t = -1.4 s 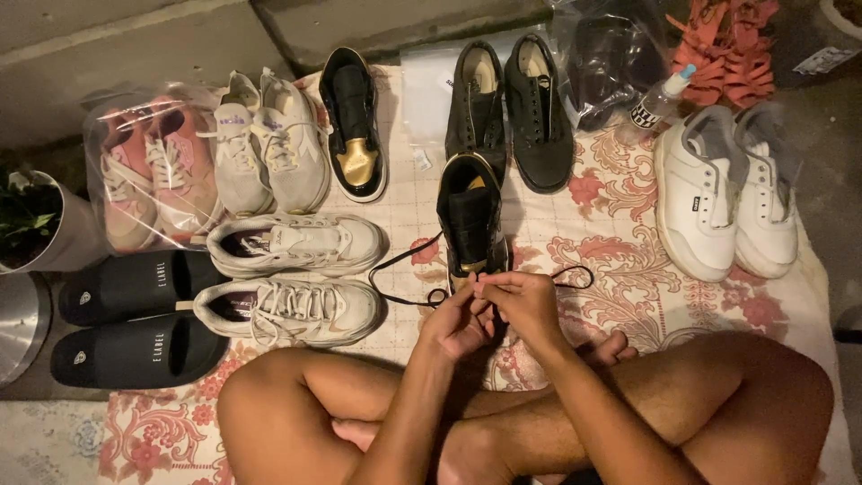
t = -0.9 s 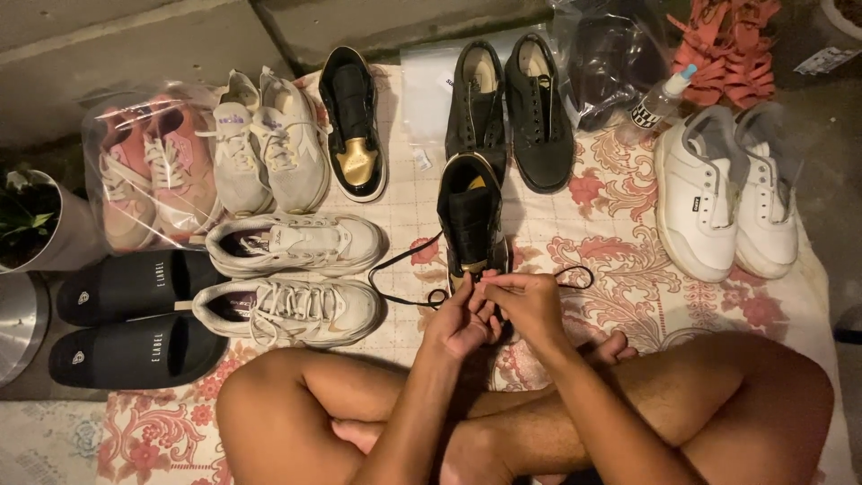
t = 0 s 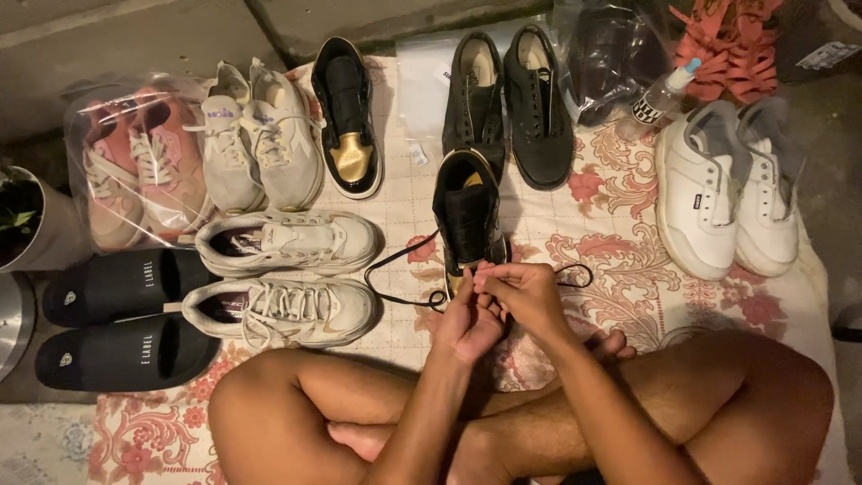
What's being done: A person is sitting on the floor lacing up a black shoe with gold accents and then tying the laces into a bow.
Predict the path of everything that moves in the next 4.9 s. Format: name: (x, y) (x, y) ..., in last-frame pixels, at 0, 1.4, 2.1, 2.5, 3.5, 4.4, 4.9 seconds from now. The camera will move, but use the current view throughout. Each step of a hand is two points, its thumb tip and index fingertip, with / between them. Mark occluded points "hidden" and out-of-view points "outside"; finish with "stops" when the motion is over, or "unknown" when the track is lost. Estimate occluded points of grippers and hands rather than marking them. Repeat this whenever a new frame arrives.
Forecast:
black shoelace: (477, 280) (485, 286) (489, 292) (494, 304) (504, 309) stops
left hand: (466, 269)/(482, 263) (470, 270)/(479, 272) (469, 268)/(477, 271) (466, 271)/(472, 272) (464, 282)/(482, 284) (478, 293)/(471, 293) (472, 285)/(475, 274)
right hand: (484, 281)/(478, 270) (484, 297)/(487, 292) (500, 310)/(491, 317) (519, 340)/(511, 350) (551, 366)/(559, 375) stops

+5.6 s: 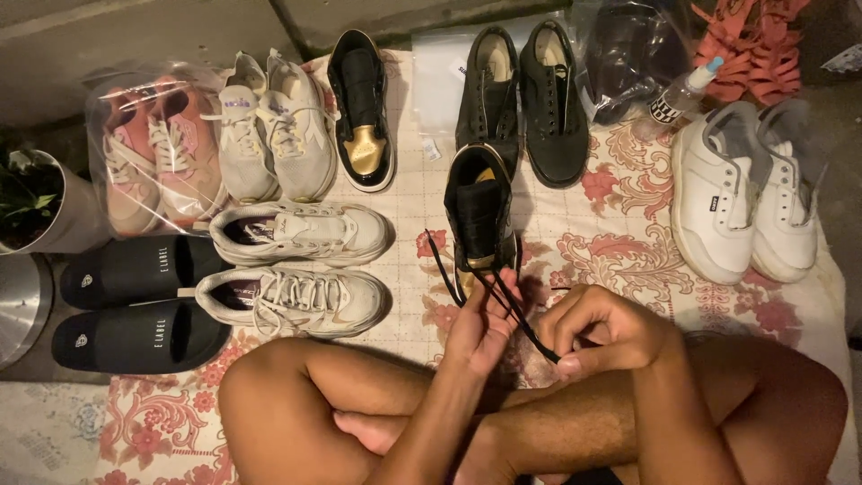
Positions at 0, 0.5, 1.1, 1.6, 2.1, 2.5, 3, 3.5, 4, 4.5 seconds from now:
left hand: (479, 282)/(487, 281) (480, 279)/(484, 276) (486, 279)/(477, 276) (489, 282)/(488, 267) (507, 284)/(514, 281) (491, 297)/(512, 270) (462, 278)/(475, 258) (480, 294)/(505, 272) (482, 291)/(491, 276) (485, 285)/(492, 276)
right hand: (559, 369)/(569, 379) (555, 372)/(570, 379) (557, 372)/(570, 382) (572, 360)/(583, 370) (575, 358)/(586, 367) (575, 350)/(587, 360) (572, 353)/(596, 363) (564, 359)/(594, 360) stops

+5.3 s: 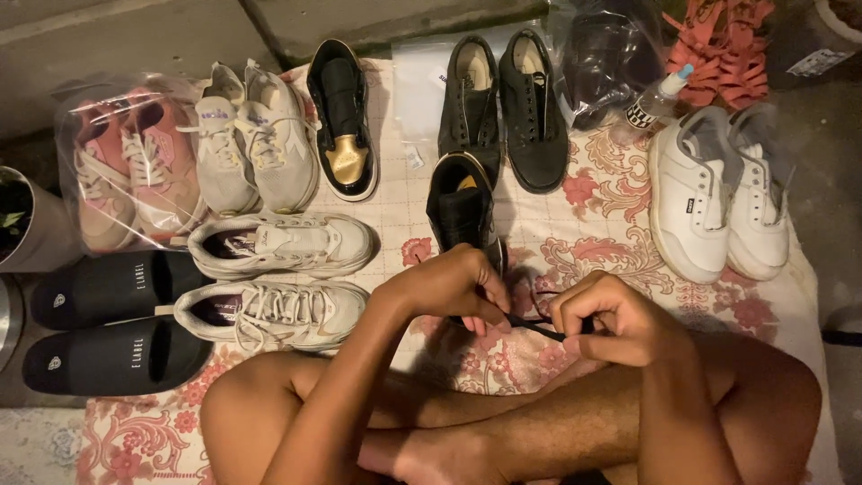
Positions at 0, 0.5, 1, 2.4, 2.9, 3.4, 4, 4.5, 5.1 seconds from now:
black shoelace: (523, 322) (523, 310) (524, 308) (532, 324) (465, 302) (455, 281) (451, 279) (425, 281) (467, 295)
left hand: (497, 322)/(506, 321) (496, 312)/(507, 310) (494, 304)/(503, 304) (508, 330)/(516, 336) (393, 301)/(400, 306) (353, 272)/(358, 280) (363, 278)/(353, 268) (496, 308)/(493, 309) (446, 289)/(452, 303)
right hand: (559, 349)/(585, 356) (561, 340)/(587, 350) (568, 332)/(590, 345) (554, 332)/(558, 345) (553, 307)/(555, 324) (571, 289)/(570, 309) (571, 283)/(566, 298) (508, 314)/(505, 328) (497, 299)/(490, 314)

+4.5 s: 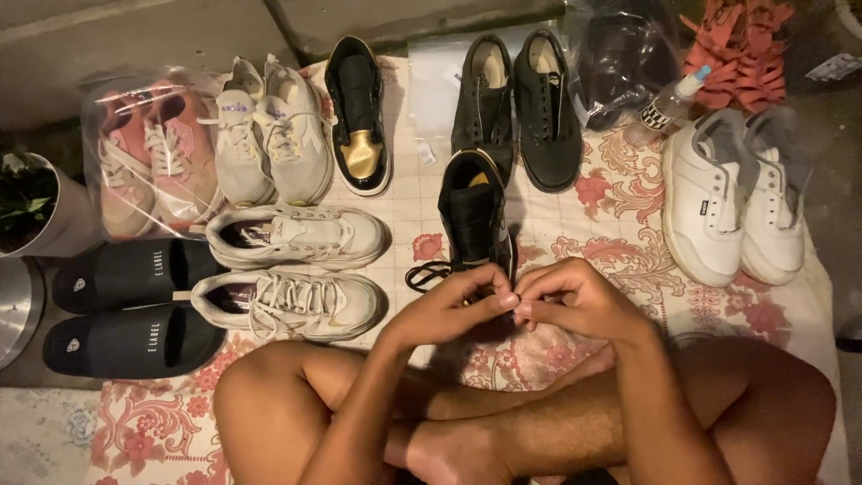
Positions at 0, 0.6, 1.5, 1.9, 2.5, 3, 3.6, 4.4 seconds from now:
black shoelace: (438, 273) (478, 289) (438, 269) (453, 302) (454, 305) (451, 299) (499, 337) (496, 347)
left hand: (508, 302)/(505, 303) (458, 282)/(463, 296) (378, 252)/(387, 265) (411, 315)/(414, 332) (405, 322)/(408, 334) (405, 316)/(404, 328) (448, 274)/(444, 261) (487, 308)/(482, 301)
right hand: (520, 309)/(517, 323) (508, 295)/(501, 309) (505, 278)/(499, 286) (528, 281)/(527, 289) (515, 280)/(516, 291) (523, 278)/(521, 269) (536, 262)/(536, 245) (481, 269)/(485, 284)

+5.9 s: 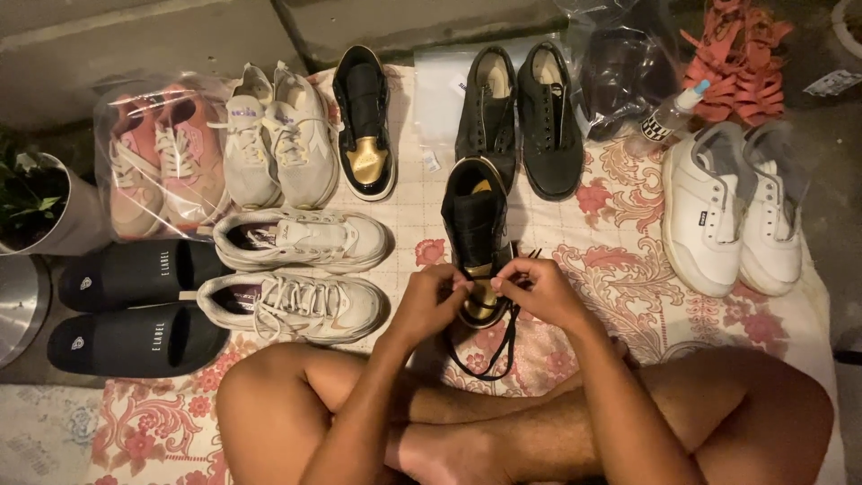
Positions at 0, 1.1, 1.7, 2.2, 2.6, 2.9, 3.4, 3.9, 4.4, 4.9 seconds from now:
black shoelace: (493, 330) (486, 330) (498, 325) (483, 345) (478, 320) (473, 315) (472, 309) (475, 311) (476, 315) (455, 306)
left hand: (465, 291)/(465, 291) (419, 297)/(416, 303) (465, 333)/(452, 328) (467, 270)/(469, 296) (446, 276)/(449, 286) (434, 282)/(435, 285) (448, 277)/(443, 282) (450, 286)/(448, 287) (449, 332)/(446, 336) (352, 320)/(362, 332)
right hand: (501, 284)/(499, 283) (532, 256)/(534, 274) (529, 270)/(525, 282) (467, 303)/(457, 298) (503, 279)/(492, 263) (498, 283)/(490, 272) (488, 282)/(477, 266) (493, 304)/(493, 290) (511, 258)/(518, 306) (525, 260)/(517, 300)

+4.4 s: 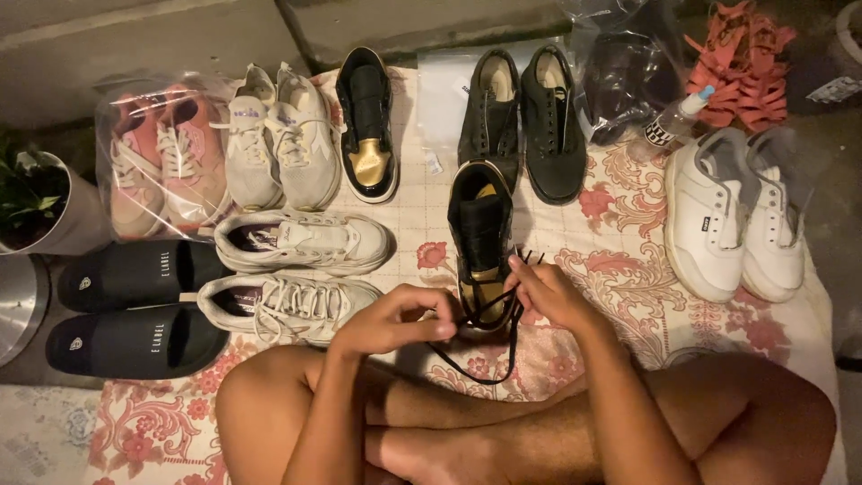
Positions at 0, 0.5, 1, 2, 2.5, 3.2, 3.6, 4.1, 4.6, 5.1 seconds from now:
black shoelace: (478, 317) (458, 308) (456, 302) (462, 314) (481, 339) (486, 334) (483, 334) (475, 325) stops
left hand: (451, 333)/(448, 337) (355, 321)/(365, 333) (307, 306)/(320, 321) (240, 300)/(256, 318) (433, 328)/(453, 324) (460, 321)/(462, 285) (462, 299)/(472, 286) (444, 284)/(444, 269) (456, 276)/(453, 267) (460, 276)/(454, 268)
right hand: (513, 260)/(519, 309) (527, 262)/(518, 302) (524, 266)/(523, 298) (551, 281)/(564, 318) (501, 275)/(492, 263) (473, 307)/(476, 314) (473, 299)/(474, 306) (482, 282)/(475, 272) stops

